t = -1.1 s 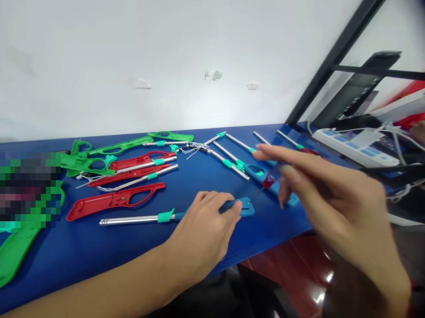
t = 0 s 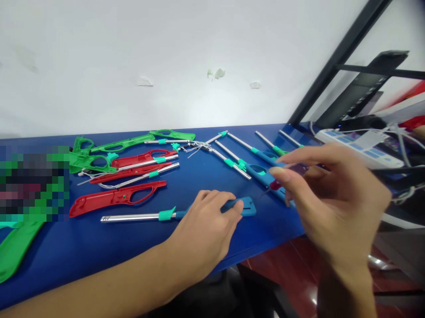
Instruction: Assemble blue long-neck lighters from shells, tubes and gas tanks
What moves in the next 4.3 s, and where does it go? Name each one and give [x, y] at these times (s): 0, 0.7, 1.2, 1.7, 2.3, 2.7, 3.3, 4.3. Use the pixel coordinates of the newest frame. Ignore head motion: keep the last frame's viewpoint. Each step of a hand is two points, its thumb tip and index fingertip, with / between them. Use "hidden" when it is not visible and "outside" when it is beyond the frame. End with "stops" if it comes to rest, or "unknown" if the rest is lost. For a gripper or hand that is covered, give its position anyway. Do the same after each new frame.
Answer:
blue long-neck lighter: [185, 214] [185, 214] [185, 214] [185, 214] [185, 212] [185, 212] [191, 217] [197, 257]
screwdriver with purple and red handle: [276, 185] [274, 186] [275, 186] [275, 186] [276, 185] [274, 170] [246, 183] [246, 183]
left hand: [238, 213]/[244, 207] [237, 213]/[244, 206] [238, 213]/[245, 207] [238, 213]/[245, 206] [238, 213]/[245, 206] [239, 214]/[247, 205] [160, 223]/[168, 215] [131, 296]/[185, 263]
right hand: [279, 166]/[280, 162] [282, 171]/[276, 160] [280, 168]/[284, 162] [274, 170]/[283, 167] [275, 164]/[279, 162] [304, 182]/[302, 162] [222, 227]/[217, 201] [234, 268]/[227, 235]

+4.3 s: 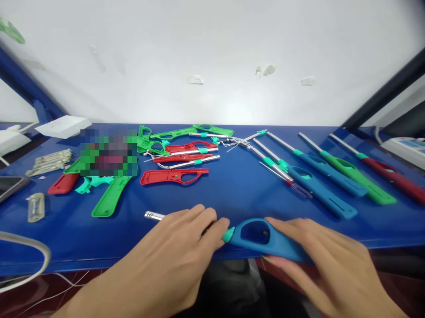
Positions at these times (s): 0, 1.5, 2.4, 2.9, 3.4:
blue long-neck lighter: [240, 235] [262, 218] [249, 212] [248, 211] [270, 196]
left hand: [191, 247]/[228, 237] [228, 208]/[241, 202] [249, 218]/[250, 236] [252, 223]/[253, 222] [139, 192]/[154, 185]
right hand: [275, 253]/[268, 224] [285, 236]/[251, 253] [260, 227]/[269, 313] [264, 226]/[234, 254] [297, 194]/[290, 192]

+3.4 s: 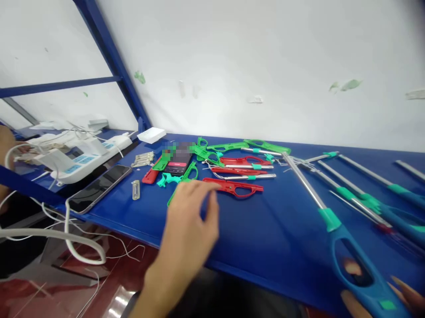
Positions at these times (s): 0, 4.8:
blue long-neck lighter: [340, 235] [326, 248]
teal plastic trigger: [175, 179] [343, 273]
left hand: [209, 194]/[218, 191] [351, 275]/[354, 297]
right hand: [393, 246]/[378, 239] [370, 287]/[335, 276]

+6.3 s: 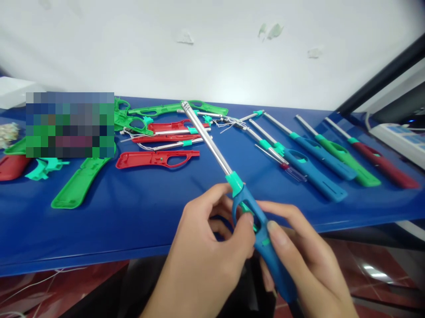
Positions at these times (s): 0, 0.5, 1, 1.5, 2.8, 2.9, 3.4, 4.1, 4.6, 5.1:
blue long-neck lighter: [242, 196] [223, 172] [221, 193] [202, 206] [201, 204] stops
screwdriver with purple and red handle: [284, 165] [284, 165] [284, 165] [284, 165] hidden hidden [346, 199] [331, 182] [327, 179] [324, 175]
teal plastic trigger: [248, 212] [226, 182] stops
left hand: [262, 208]/[250, 217] [226, 178]/[216, 168] [229, 214]/[241, 196] [196, 219]/[232, 198] [229, 211]/[236, 188] stops
right hand: [264, 224]/[247, 211] [247, 192]/[235, 181] [273, 159]/[246, 192] [264, 219]/[264, 197] unknown

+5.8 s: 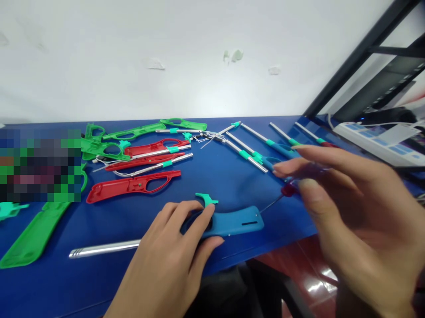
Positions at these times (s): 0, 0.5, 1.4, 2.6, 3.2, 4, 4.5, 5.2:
screwdriver with purple and red handle: [288, 190] [291, 193] [289, 189] hidden [293, 212] [281, 183] [261, 179] [252, 175]
small silver screw: hidden hidden hidden hidden [254, 212] [248, 184] stops
left hand: [213, 233]/[218, 207] [211, 233]/[217, 208] [213, 233]/[217, 207] [213, 233]/[217, 207] [214, 235]/[219, 208] [211, 232]/[218, 206] [209, 230]/[215, 203] [230, 228]/[235, 217]
right hand: [295, 183]/[299, 150] [293, 189]/[305, 159] [292, 184]/[314, 159] unknown

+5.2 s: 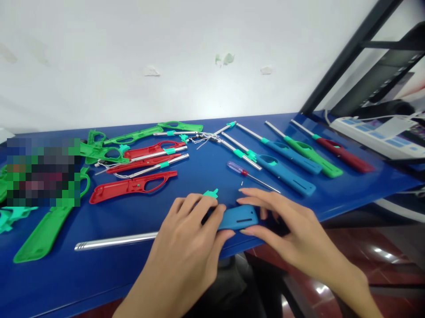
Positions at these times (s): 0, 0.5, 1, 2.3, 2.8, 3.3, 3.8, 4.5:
blue long-neck lighter: [181, 228] [180, 227] [178, 229] [174, 229] [176, 231] [177, 229] [179, 213] [176, 223]
left hand: [222, 224]/[228, 213] [222, 223]/[231, 208] [228, 223]/[241, 217] [224, 223]/[238, 211] [231, 225]/[248, 215] [235, 225]/[248, 214] [239, 230]/[260, 218] [249, 225]/[255, 237]
right hand: [244, 226]/[239, 192] [243, 229]/[240, 197] [241, 234]/[241, 192] [255, 227]/[238, 248] [261, 228]/[239, 238] [258, 223]/[245, 254] [260, 224]/[237, 233] [259, 222]/[243, 250]

